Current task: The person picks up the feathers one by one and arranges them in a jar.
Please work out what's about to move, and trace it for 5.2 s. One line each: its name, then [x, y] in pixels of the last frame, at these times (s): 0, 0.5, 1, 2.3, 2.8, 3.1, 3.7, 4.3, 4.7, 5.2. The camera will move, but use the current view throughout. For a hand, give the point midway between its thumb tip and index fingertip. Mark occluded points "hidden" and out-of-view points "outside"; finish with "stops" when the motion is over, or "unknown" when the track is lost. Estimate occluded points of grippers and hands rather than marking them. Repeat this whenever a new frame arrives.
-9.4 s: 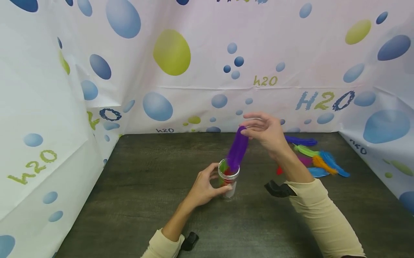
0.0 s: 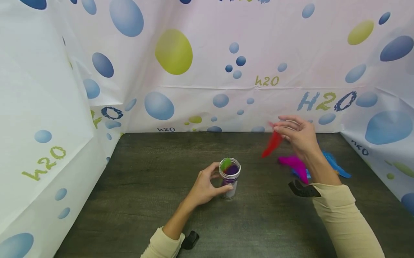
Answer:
red feather: [274, 142] [269, 142] [263, 146] [240, 154] [235, 159] stops
right hand: [277, 122] [271, 124] [262, 127] [237, 136] [233, 146] stops

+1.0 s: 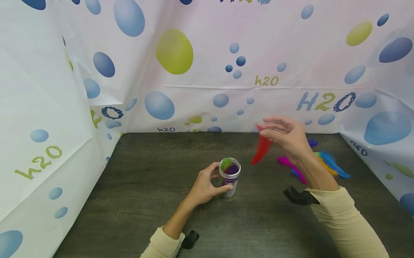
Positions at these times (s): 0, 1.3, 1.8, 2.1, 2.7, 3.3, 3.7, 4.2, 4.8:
red feather: [263, 145] [240, 154] [235, 158] [235, 159] [235, 160] [235, 159] [235, 160] [234, 160] [234, 163]
right hand: [262, 126] [238, 136] [233, 145] stops

